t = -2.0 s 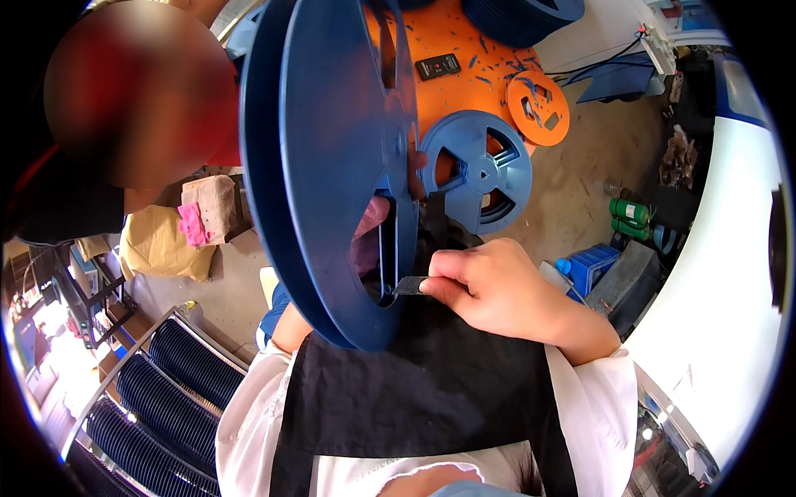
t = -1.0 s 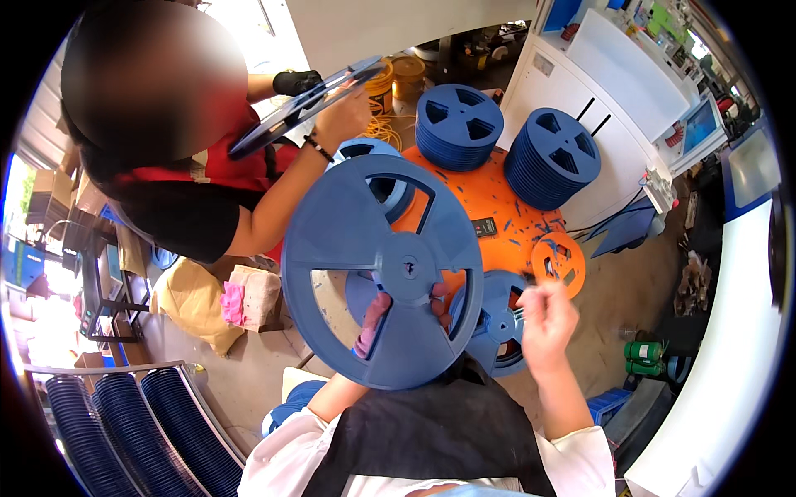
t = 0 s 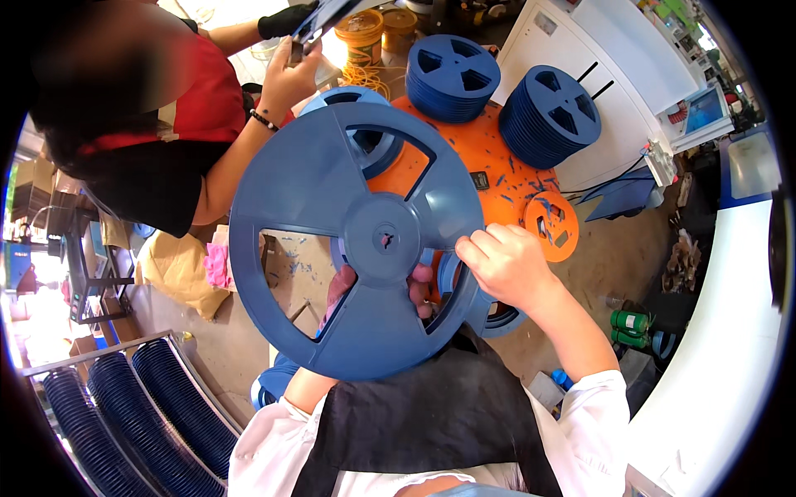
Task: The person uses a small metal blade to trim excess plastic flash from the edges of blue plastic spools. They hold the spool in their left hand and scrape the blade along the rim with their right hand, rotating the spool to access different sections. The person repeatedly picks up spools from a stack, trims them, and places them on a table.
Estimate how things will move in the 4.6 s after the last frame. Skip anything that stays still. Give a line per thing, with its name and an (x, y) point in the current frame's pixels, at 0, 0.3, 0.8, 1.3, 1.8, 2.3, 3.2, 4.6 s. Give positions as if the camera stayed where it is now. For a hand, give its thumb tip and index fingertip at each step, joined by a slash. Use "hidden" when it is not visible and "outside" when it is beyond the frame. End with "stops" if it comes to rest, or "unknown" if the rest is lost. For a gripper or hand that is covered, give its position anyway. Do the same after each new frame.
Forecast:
small metal blade: (448, 250) (456, 253) (453, 254) (588, 202) (436, 142) (431, 174) (547, 341) (538, 286)
blue plastic spool: (379, 239) (392, 240) (395, 242) (374, 238) (441, 256) (437, 262) (490, 277) (494, 279)
blue plastic spool: (346, 250) (346, 250) (346, 250) (346, 250) (346, 250) (346, 250) (346, 250) (390, 215)
left hand: (341, 260)/(410, 245) (348, 263)/(415, 252) (350, 265)/(417, 249) (353, 249)/(425, 237) (392, 262)/(458, 260) (389, 266)/(454, 262) (489, 303)/(492, 270) (400, 243)/(382, 200)
right hand: (473, 251)/(468, 246) (481, 260)/(479, 257) (481, 261)/(477, 255) (572, 206)/(561, 209) (444, 141)/(441, 162) (447, 166)/(445, 185) (549, 333)/(545, 334) (536, 281)/(537, 281)

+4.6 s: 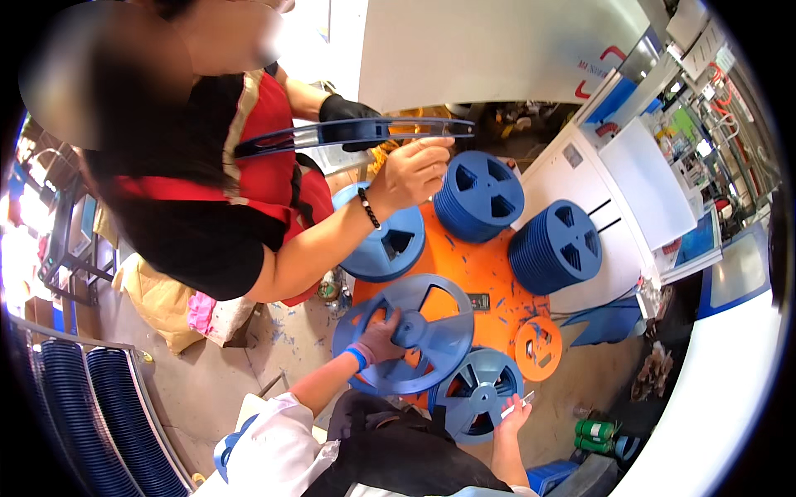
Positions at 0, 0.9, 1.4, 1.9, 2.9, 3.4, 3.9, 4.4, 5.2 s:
small metal blade: (520, 404) (537, 377) (510, 415) (487, 424) (456, 472) (478, 442) (466, 449) (449, 474) (458, 474)
blue plastic spool: (409, 331) (506, 400) (501, 409) (506, 415) (489, 425) (493, 409) (482, 411) (481, 413) (465, 403)
left hand: (404, 353)/(395, 308) (485, 390)/(499, 353) (484, 418)/(488, 361) (484, 433)/(493, 370) (478, 440)/(489, 380) (493, 410)/(488, 370) (472, 432)/(482, 373) (474, 436)/(482, 380) (462, 428)/(470, 373)
right hand: (519, 400)/(520, 398) (542, 379)/(537, 378) (513, 423)/(515, 418) (493, 428)/(502, 428) (459, 475)/(469, 476) (483, 446)/(493, 447) (472, 454)/(482, 453) (458, 479)/(467, 476) (465, 477)/(476, 474)

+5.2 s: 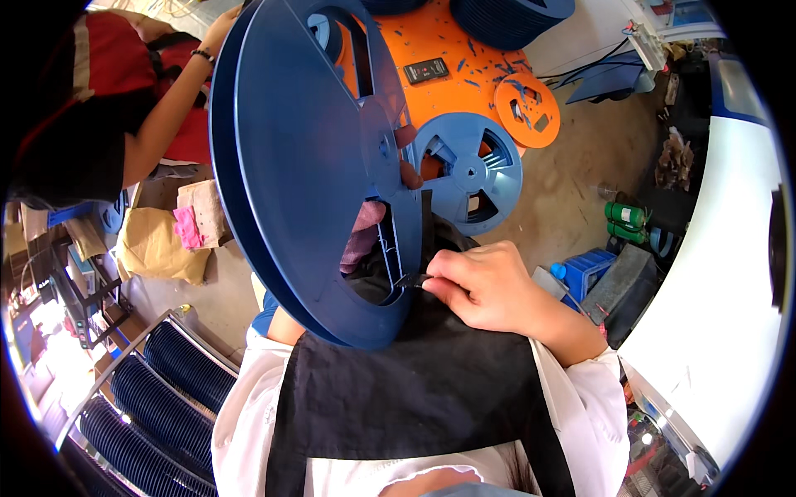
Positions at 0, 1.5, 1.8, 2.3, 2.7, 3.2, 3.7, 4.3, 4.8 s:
small metal blade: (414, 281) (408, 208) (410, 223) (421, 226) (408, 217) (478, 143) (399, 156) (398, 162) (534, 90)
blue plastic spool: (342, 162) (345, 161) (351, 168) (349, 165) (343, 164) (324, 143) (299, 160) (298, 176) (271, 174)
left hand: (377, 206)/(388, 129) (376, 224)/(396, 134) (385, 209)/(394, 129) (384, 221)/(396, 131) (374, 223)/(390, 129) (340, 194)/(386, 131) (262, 203)/(348, 159) (260, 232)/(357, 170) (241, 226)/(356, 207)
right hand: (427, 285)/(442, 277) (427, 217)/(437, 218) (426, 232)/(439, 224) (429, 233)/(441, 226) (422, 225)/(433, 216) (480, 156)/(481, 156) (431, 160)/(426, 150) (439, 165)/(431, 156) (539, 95)/(527, 97)

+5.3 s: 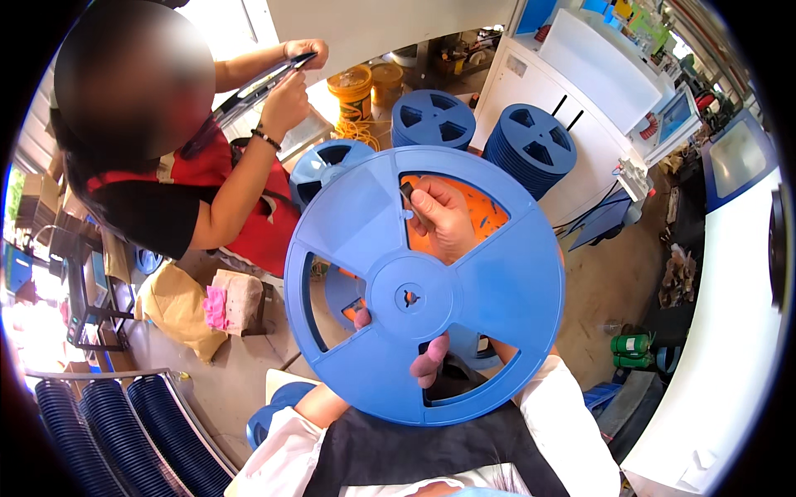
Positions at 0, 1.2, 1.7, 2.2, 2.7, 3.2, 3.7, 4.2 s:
small metal blade: (409, 193) (503, 285) (544, 358) (522, 368) (531, 362) (549, 365) (462, 284) (418, 315)
blue plastic spool: (412, 297) (396, 263) (473, 266) (489, 309) (475, 300) stops
blue plastic spool: (342, 292) (342, 292) (342, 292) (342, 292) (342, 292) (370, 276) (353, 245) (384, 312)
left hand: (356, 312)/(440, 309) (378, 262)/(448, 255) (453, 291)/(428, 243) (481, 339)/(477, 306) (437, 333)/(423, 306) (360, 305)/(369, 271) (381, 294)/(387, 270) (403, 333)/(402, 277)
right hand: (414, 192)/(410, 205) (517, 273)/(512, 280) (551, 349)/(545, 352) (526, 360)/(523, 361) (539, 349)/(536, 348) (551, 356)/(549, 357) (465, 289)/(462, 290) (426, 318)/(438, 316)

